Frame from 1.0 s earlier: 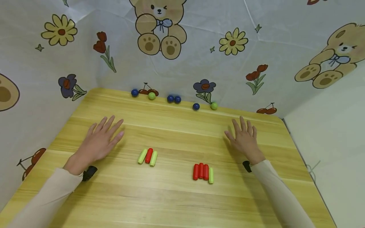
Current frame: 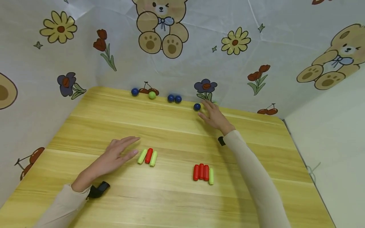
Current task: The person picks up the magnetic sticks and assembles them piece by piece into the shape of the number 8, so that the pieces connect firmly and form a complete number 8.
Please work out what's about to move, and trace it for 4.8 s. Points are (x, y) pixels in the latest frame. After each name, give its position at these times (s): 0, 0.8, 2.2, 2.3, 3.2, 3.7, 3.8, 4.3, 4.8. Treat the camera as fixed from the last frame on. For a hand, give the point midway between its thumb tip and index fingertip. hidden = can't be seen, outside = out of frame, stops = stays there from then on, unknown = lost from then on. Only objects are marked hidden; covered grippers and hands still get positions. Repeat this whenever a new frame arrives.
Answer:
blue magnetic ball: (197, 107) (196, 107) (202, 129) (202, 132) (204, 137) (202, 138) stops
light green magnetic stick: (143, 156) (143, 156) (142, 152) (142, 151) (158, 137) (177, 136) (180, 135) (190, 138) (191, 137)
left hand: (140, 146) (144, 154) (143, 154) (142, 153) (158, 138) (177, 135) (180, 135) (189, 139) (191, 138)
right hand: (202, 107) (198, 105) (203, 129) (203, 133) (204, 139) (202, 140) stops

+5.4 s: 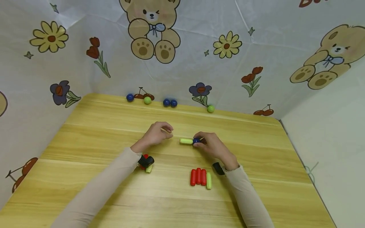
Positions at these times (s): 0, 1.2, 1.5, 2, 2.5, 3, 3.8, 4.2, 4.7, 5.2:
blue magnetic ball: (130, 98) (130, 97) (131, 97) (130, 101) (135, 107) (144, 116) (168, 136) (173, 139) (175, 139) (176, 140)
left hand: (175, 133) (132, 95) (133, 95) (133, 99) (138, 106) (148, 115) (171, 136) (175, 139) (177, 140) (178, 140)

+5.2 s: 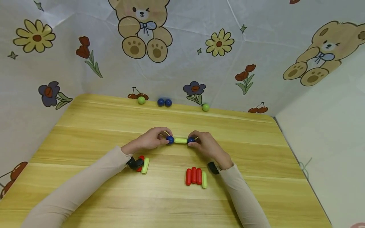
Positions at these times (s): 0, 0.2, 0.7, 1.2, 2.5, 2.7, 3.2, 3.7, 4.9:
red magnetic stick: (140, 163) (140, 163) (140, 163) (140, 163) (140, 163) (140, 164) (138, 162) (144, 152) (166, 149)
left hand: (172, 140) (171, 140) (159, 138) (146, 156) (144, 165) (144, 166) (143, 164) (149, 154) (170, 151)

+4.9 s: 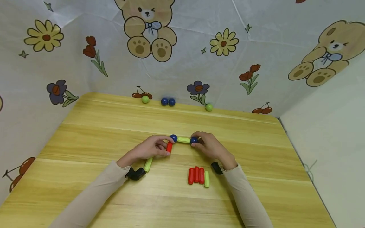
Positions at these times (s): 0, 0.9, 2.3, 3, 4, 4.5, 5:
light green magnetic ball: (145, 99) (145, 99) (145, 99) (145, 100) (160, 100) (166, 101) (169, 104)
left hand: (174, 150) (176, 151) (148, 109) (150, 100) (159, 101) (169, 100) (173, 103)

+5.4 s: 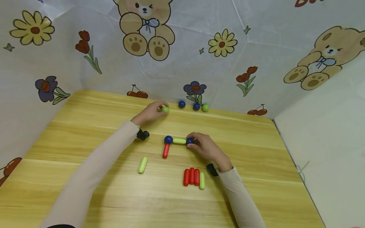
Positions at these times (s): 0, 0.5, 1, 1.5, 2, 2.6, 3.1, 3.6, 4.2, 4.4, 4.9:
light green magnetic ball: (165, 110) (158, 136) (158, 159) (161, 162) stops
left hand: (170, 110) (162, 139) (163, 162) (165, 166) (168, 164) stops
right hand: (189, 143) (189, 143) (189, 143) (189, 143) (189, 143) (189, 143) (191, 140) (188, 164) (186, 178) (186, 177) (185, 172)

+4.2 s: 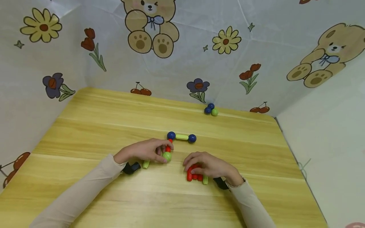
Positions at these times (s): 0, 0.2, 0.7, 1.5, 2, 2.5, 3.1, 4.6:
red magnetic stick: (189, 173) (189, 173) (187, 169) (181, 159) stops
light green magnetic ball: (214, 112) (214, 112) (214, 112) (214, 112) (214, 112) (214, 112) (214, 112) (211, 126)
right hand: (190, 173) (189, 172) (188, 168) (183, 160) (182, 160) (182, 160) (204, 136) (214, 125)

